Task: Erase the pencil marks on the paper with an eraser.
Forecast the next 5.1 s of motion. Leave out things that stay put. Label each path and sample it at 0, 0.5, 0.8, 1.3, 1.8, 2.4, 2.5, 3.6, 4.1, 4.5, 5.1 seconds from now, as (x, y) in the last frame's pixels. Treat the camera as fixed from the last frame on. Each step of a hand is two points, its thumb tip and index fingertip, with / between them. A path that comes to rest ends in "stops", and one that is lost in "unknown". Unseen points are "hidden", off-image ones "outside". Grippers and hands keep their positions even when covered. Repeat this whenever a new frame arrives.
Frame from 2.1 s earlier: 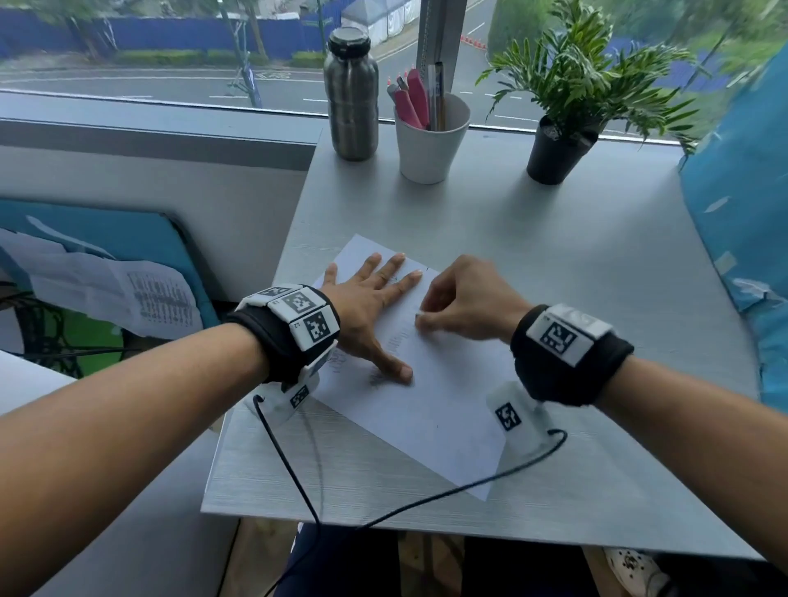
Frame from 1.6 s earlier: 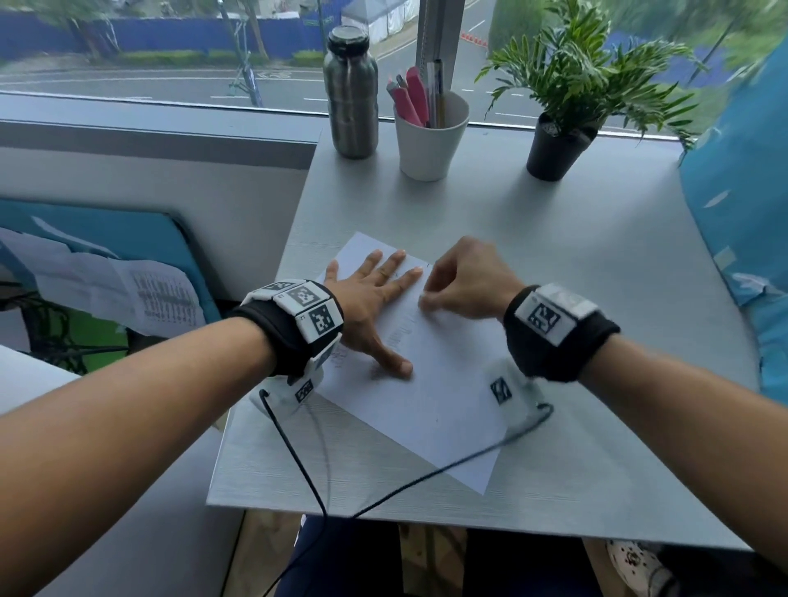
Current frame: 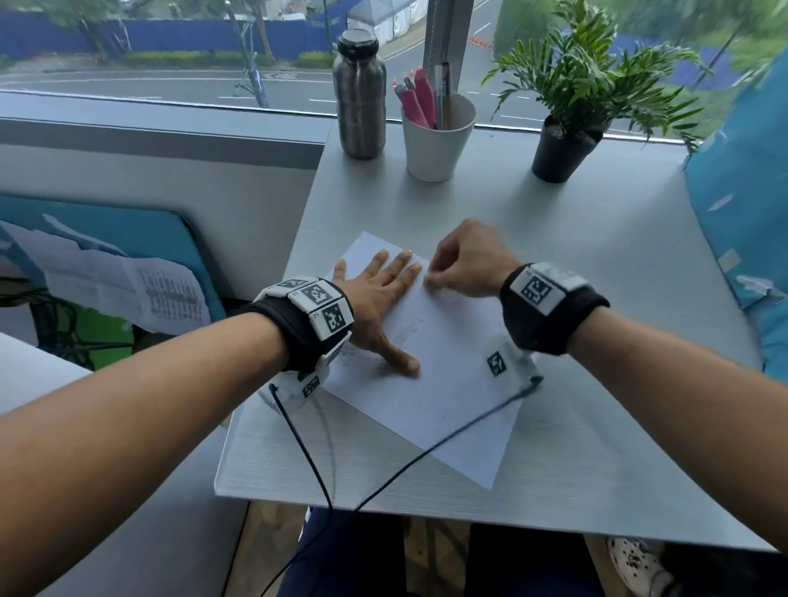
small white eraser: (427, 279) (455, 264) (468, 285) (417, 318) (396, 348) (425, 304) (395, 355) (419, 314) (394, 374) (401, 367) (429, 299)
left hand: (417, 373)/(415, 263) (417, 372)/(418, 263) (410, 376)/(416, 268) (385, 405)/(413, 278) (387, 405)/(412, 278) (391, 407)/(413, 277) (393, 407)/(413, 277) (390, 411)/(418, 282) stops
right hand: (427, 281)/(432, 278) (456, 263)/(458, 259) (468, 289)/(473, 289) (424, 315)/(422, 316) (406, 350)/(407, 348) (427, 300)/(431, 299) (406, 357)/(408, 358) (424, 316)/(426, 316) (408, 375)/(413, 378) (414, 369)/(421, 374) (433, 302)/(438, 302)

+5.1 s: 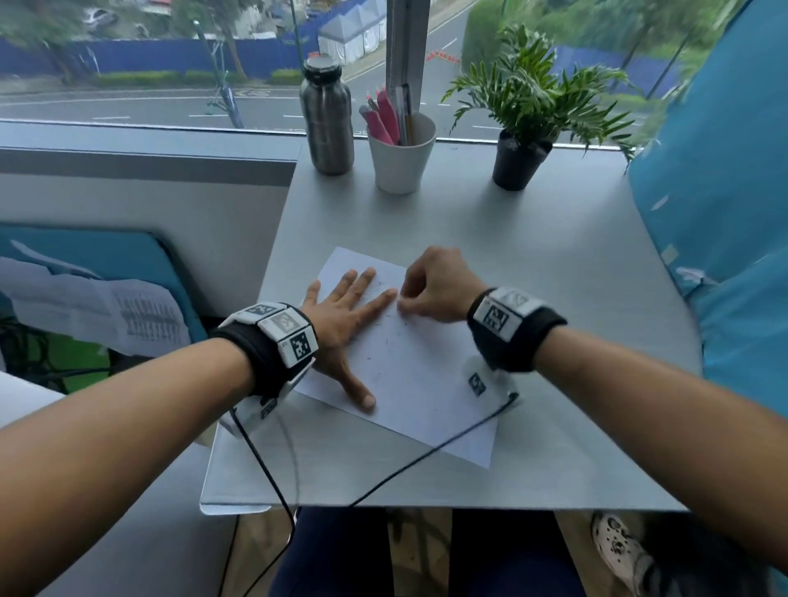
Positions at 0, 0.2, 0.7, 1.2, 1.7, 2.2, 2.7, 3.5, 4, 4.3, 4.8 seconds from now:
small white eraser: (400, 303) (383, 344) (405, 305) (385, 354) (409, 312) (375, 365) (466, 339) (465, 338) (465, 339) (407, 353) (384, 356)
left hand: (368, 408)/(391, 287) (367, 409)/(392, 286) (368, 410)/(394, 289) (366, 409)/(391, 287) (368, 408)/(392, 287) (372, 407)/(392, 285) (378, 369)/(387, 287) (406, 353)/(393, 286) (375, 409)/(375, 306) (373, 416)/(370, 302) (373, 418)/(381, 308)
right hand: (403, 305)/(408, 305) (391, 346)/(397, 344) (407, 304)/(412, 305) (395, 358)/(399, 358) (409, 313)/(413, 310) (382, 368)/(386, 368) (467, 340)/(471, 341) (468, 338)/(469, 336) (471, 339)/(473, 339) (412, 354)/(410, 353) (384, 355)/(382, 349)

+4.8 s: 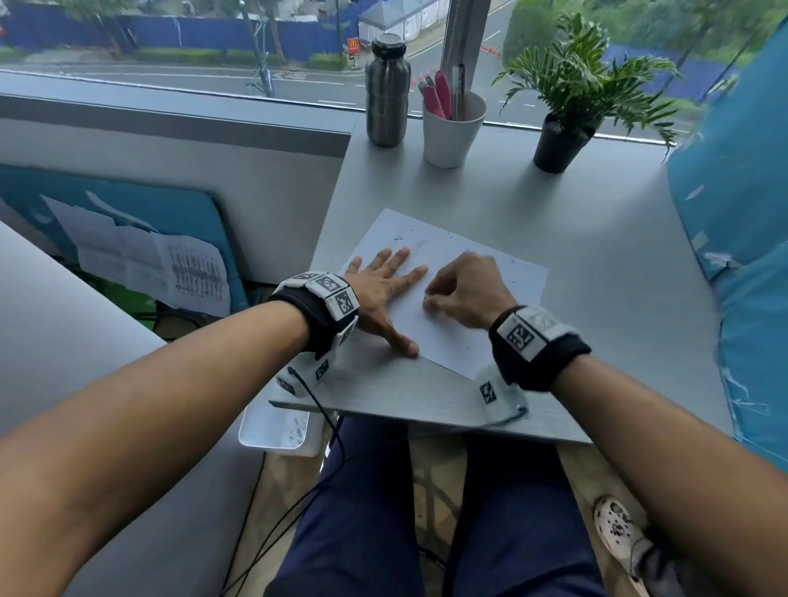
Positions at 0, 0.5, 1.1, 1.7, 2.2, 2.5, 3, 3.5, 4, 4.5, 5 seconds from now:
white sheet of paper: (438, 303) (438, 303) (438, 303) (438, 303) (438, 303) (438, 303) (438, 303) (438, 303) (438, 303) (462, 301) (468, 296)
small white eraser: (427, 302) (414, 322) (433, 295) (408, 321) (405, 316) (419, 301) (488, 296) (488, 295) (470, 300) (487, 314) (429, 298)
left hand: (413, 353)/(424, 264) (413, 355)/(423, 265) (415, 355)/(425, 265) (414, 356)/(421, 265) (414, 356)/(422, 266) (415, 356)/(423, 266) (412, 349)/(413, 263) (449, 398)/(468, 341) (406, 330)/(400, 264) (399, 339)/(413, 280) (415, 345)/(414, 277)
right hand: (427, 301)/(425, 296) (417, 322)/(417, 312) (428, 300)/(429, 291) (414, 318)/(413, 309) (410, 314)/(410, 309) (419, 305)/(420, 299) (489, 303)/(492, 298) (489, 300)/(489, 294) (471, 306)/(473, 300) (487, 318)/(488, 315) (429, 301)/(428, 299)

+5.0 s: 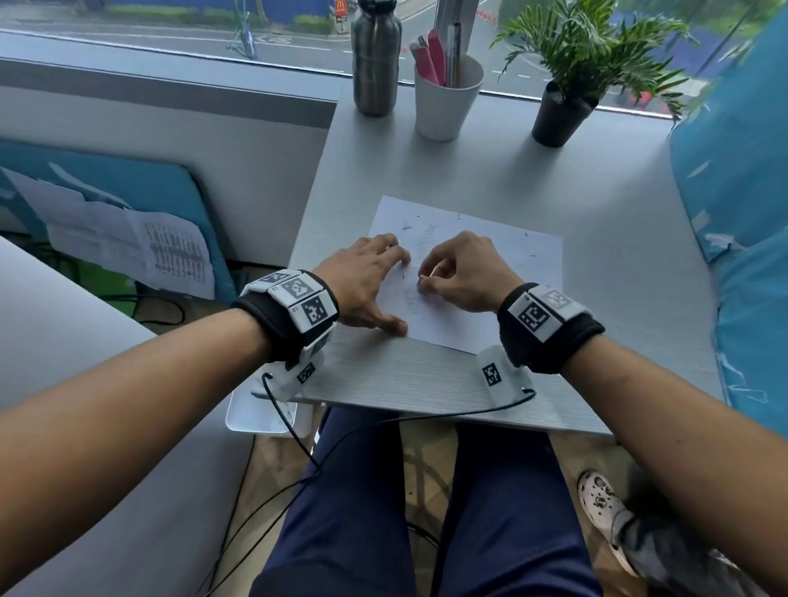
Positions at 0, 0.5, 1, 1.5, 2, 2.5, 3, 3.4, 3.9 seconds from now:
small white eraser: (421, 282) (421, 287) (412, 307) (407, 304) (423, 272) (423, 271) (411, 290) (421, 265) (422, 259)
right hand: (421, 285)/(420, 283) (424, 288)/(421, 285) (416, 304)/(415, 303) (410, 303)/(412, 305) (423, 276)/(425, 276) (425, 273)/(428, 270) (417, 290)/(420, 291) (424, 267)/(428, 269) (424, 264)/(426, 263)

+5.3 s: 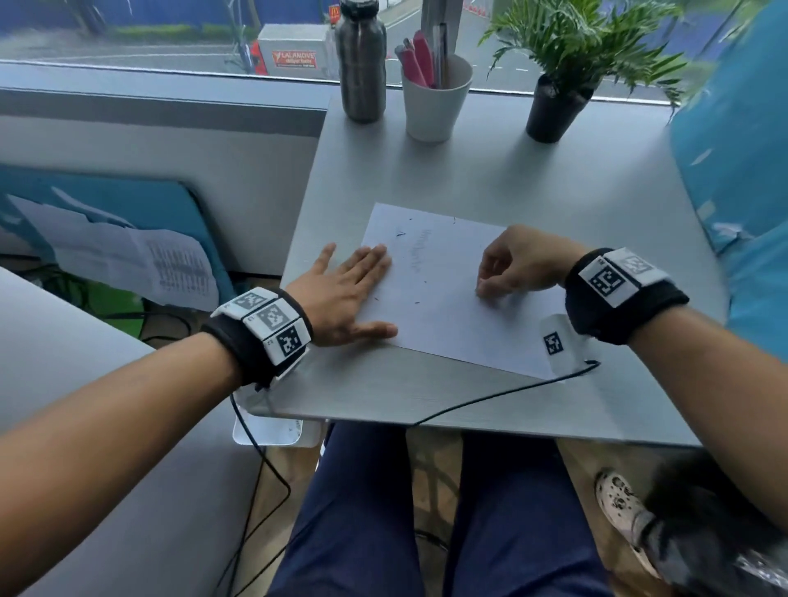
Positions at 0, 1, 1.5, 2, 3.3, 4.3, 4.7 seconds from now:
small white eraser: (479, 288) (478, 288) (427, 249) (407, 294) (414, 262) (414, 288) (477, 263)
left hand: (396, 328)/(385, 256) (424, 327)/(435, 258) (407, 320)/(406, 231) (407, 321)/(406, 232) (407, 328)/(408, 236) (409, 329)/(407, 234) (416, 314)/(393, 231)
right hand: (485, 294)/(488, 290) (479, 291)/(481, 288) (427, 250)/(430, 245) (412, 293)/(413, 290) (418, 261)/(420, 260) (418, 290)/(422, 288) (477, 267)/(485, 269)

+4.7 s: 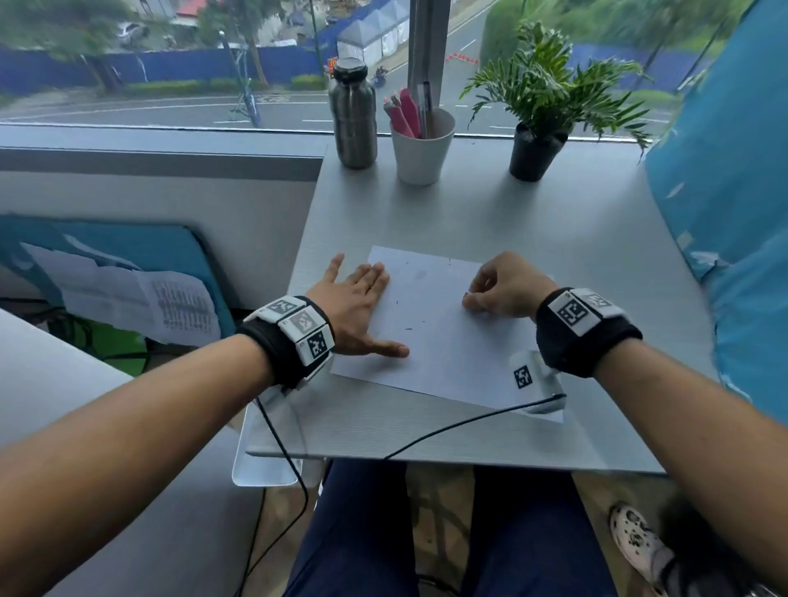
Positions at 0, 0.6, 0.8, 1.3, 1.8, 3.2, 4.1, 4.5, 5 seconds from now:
small white eraser: (467, 298) (465, 299) (466, 297) (455, 285) (392, 304) (415, 270) (425, 277) (469, 285) (481, 292)
left hand: (408, 349)/(385, 270) (407, 340)/(397, 275) (440, 427)/(469, 355) (404, 355)/(402, 255) (405, 358)/(401, 253) (405, 358)/(407, 257) (404, 360)/(407, 257) (406, 356)/(408, 257) (457, 350)/(463, 296)
right hand: (467, 302)/(474, 303) (464, 304)/(470, 300) (462, 304)/(469, 300) (452, 292)/(456, 286) (401, 308)/(408, 307) (419, 270)/(423, 269) (429, 277)/(431, 275) (470, 288)/(474, 284) (482, 296)/(482, 293)

